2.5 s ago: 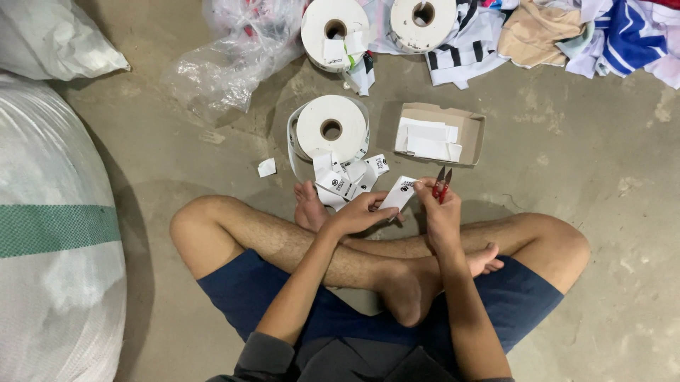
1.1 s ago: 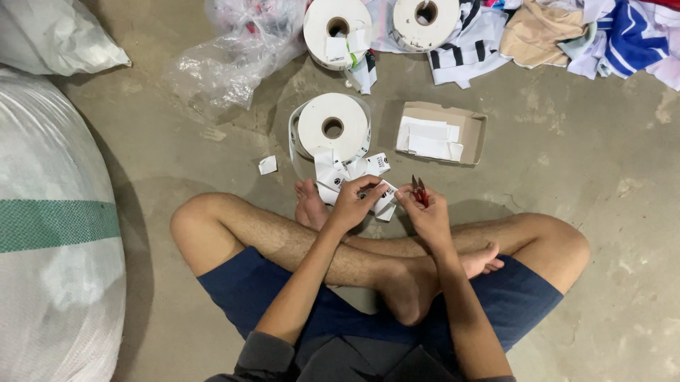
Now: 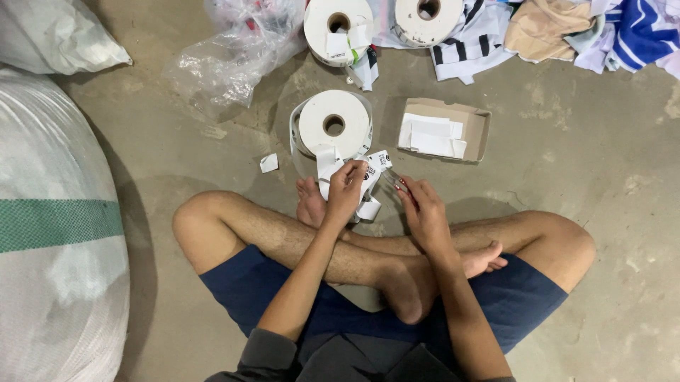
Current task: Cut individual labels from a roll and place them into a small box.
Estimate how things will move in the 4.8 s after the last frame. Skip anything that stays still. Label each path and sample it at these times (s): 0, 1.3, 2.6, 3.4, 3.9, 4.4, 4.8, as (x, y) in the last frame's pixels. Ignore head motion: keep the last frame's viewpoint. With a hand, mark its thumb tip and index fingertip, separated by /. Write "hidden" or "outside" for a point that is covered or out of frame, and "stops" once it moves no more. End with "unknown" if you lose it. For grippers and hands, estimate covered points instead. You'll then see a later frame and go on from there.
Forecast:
white printed label: (368, 178) (371, 179) (373, 181) (374, 184) (377, 185) stops
left hand: (363, 165)/(369, 166) (371, 169)/(376, 170) (375, 171)/(379, 171) (380, 175)/(383, 174) (384, 178)/(385, 177) (387, 179)/(385, 182) (387, 179)/(384, 183)

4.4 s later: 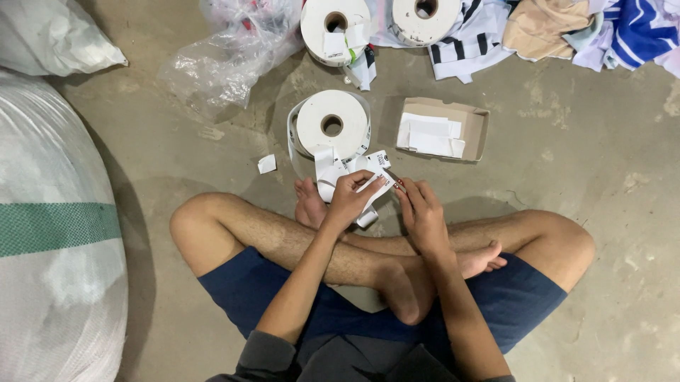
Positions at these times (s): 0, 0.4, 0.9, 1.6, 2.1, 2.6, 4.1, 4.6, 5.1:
red thread snips: (397, 183) (398, 183) (402, 177) hidden hidden hidden hidden (405, 203) (405, 203)
small cardboard box: (443, 131) (443, 131) (443, 131) (443, 131) (443, 131) (443, 131) (417, 135) (409, 136) (409, 136)
white printed label: (377, 185) (378, 185) (381, 186) (387, 184) (395, 184) (387, 191) (375, 175) (378, 177) (385, 174)
left hand: (385, 179)/(383, 181) (385, 179)/(382, 183) (385, 178)/(386, 182) (389, 186)/(400, 174) (389, 190)/(393, 172) (381, 181)/(392, 183) (370, 173)/(372, 171) (374, 177)/(373, 173) (362, 179)/(374, 175)
right hand: (397, 192)/(398, 180) (398, 192)/(399, 180) (402, 187)/(407, 177) (392, 192)/(392, 188) (412, 186)/(406, 179) (416, 179)/(390, 178) (399, 177)/(401, 165) (406, 171)/(395, 169) (414, 166)/(403, 165)

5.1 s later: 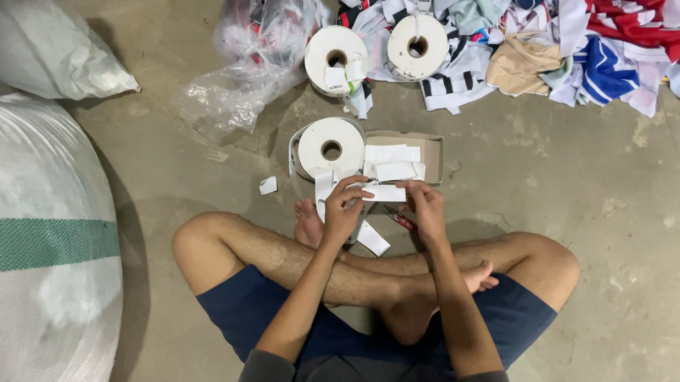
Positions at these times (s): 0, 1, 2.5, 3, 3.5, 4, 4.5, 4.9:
white printed label: (384, 193) (390, 156) (395, 157) hidden hidden hidden hidden hidden
long white label strip: (325, 192) (348, 200) (359, 200) (368, 200) (367, 204) (379, 203) (344, 196) (351, 192)
left hand: (362, 197)/(374, 193) (374, 209)/(375, 201) (378, 203)/(380, 192) (351, 186)/(350, 175) (351, 182)/(335, 162) (386, 216)/(389, 217) (314, 175)/(316, 164) (318, 188)/(294, 174)
right hand: (410, 186)/(400, 185) (403, 149)/(411, 139) (393, 170)/(400, 166) (370, 215)/(371, 220) (372, 218)/(371, 219) (403, 191)/(389, 185) (378, 246)/(378, 238) (393, 203)/(389, 199)

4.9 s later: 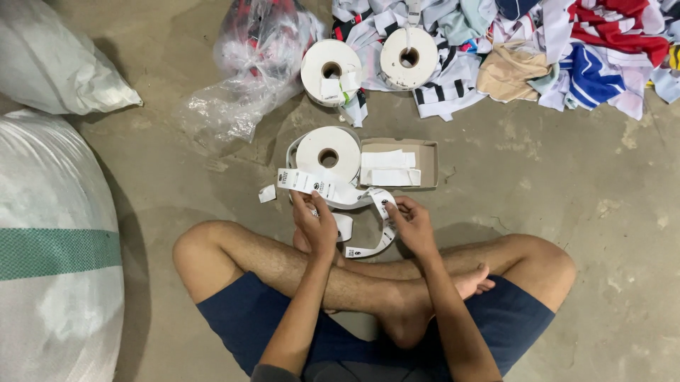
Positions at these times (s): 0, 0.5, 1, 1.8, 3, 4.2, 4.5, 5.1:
red thread snips: hidden hidden hidden hidden hidden (392, 223) (395, 217) (398, 207)
long white label strip: (346, 196) (361, 188) (352, 201) (356, 199) (365, 196) (355, 191) (357, 188) (368, 196)
left hand: (315, 192)/(291, 180) (383, 221)/(378, 200) (344, 182)/(355, 199) (359, 198)/(359, 185) (370, 211)/(368, 191) (358, 201)/(345, 180) (360, 200)/(351, 185) (376, 217)/(367, 191)
right hand: (387, 205)/(384, 202) (396, 199)/(390, 189) (361, 224)/(361, 226) (363, 225)/(354, 224) (370, 223)/(367, 220) (396, 230)/(399, 219) (401, 225)/(401, 221) (383, 210)/(382, 204)

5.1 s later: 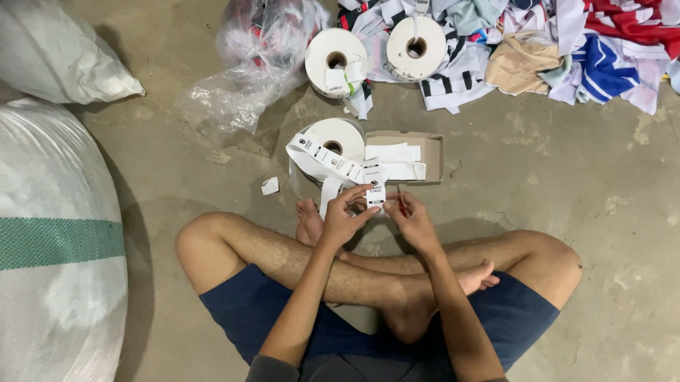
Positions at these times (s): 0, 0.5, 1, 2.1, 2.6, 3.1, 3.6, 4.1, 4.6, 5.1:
red thread snips: (402, 201) (400, 204) (399, 218) (399, 220) (398, 221) (400, 219) (420, 204) (401, 221) (417, 207) (422, 203)
long white label strip: (371, 189) (371, 188) (371, 195) (384, 203) (385, 204) (385, 203) (387, 196) (373, 211) (372, 208) (373, 197)
left hand: (378, 210)/(370, 184) (378, 204)/(378, 185) (373, 208)/(374, 185) (378, 223)/(383, 199) (379, 224)/(385, 201) (379, 223)/(384, 198) (378, 221)/(390, 189) (374, 206)/(392, 202) (390, 231)/(389, 223) (378, 210)/(371, 190)
right hand: (386, 203)/(385, 197) (383, 206)/(380, 207) (403, 217)/(392, 215) (402, 221)/(390, 217) (401, 222)/(389, 218) (402, 219)/(390, 219) (396, 212)/(400, 209) (390, 238)/(391, 237) (400, 219)/(401, 216) (390, 210)/(414, 214)

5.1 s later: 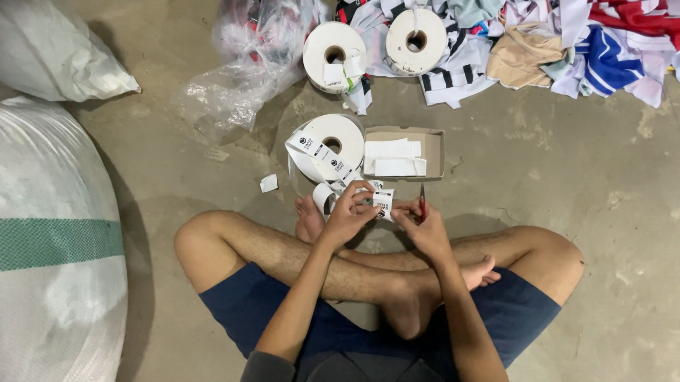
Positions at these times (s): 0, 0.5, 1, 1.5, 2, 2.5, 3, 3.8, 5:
red thread snips: (422, 202) (419, 204) (414, 204) (403, 207) (402, 218) (400, 222) (400, 222) (401, 223) (399, 232)
long white label strip: (372, 196) (371, 196) (370, 196) (370, 197) (369, 201) (368, 199) (366, 197) (362, 195) (345, 185)
left hand: (377, 209)/(370, 189) (383, 222)/(400, 199) (384, 213)/(389, 187) (378, 212)/(381, 186) (379, 218)/(385, 191) (381, 225)/(391, 197) (384, 226)/(395, 197) (385, 227)/(396, 197) (385, 220)/(383, 197)
right hand: (389, 209)/(413, 214) (389, 219)/(417, 222) (388, 220)/(412, 221) (410, 207)/(404, 220) (410, 221)/(398, 217) (405, 223)/(394, 220) (404, 221)/(393, 218) (403, 223)/(394, 219) (392, 194)/(393, 201)

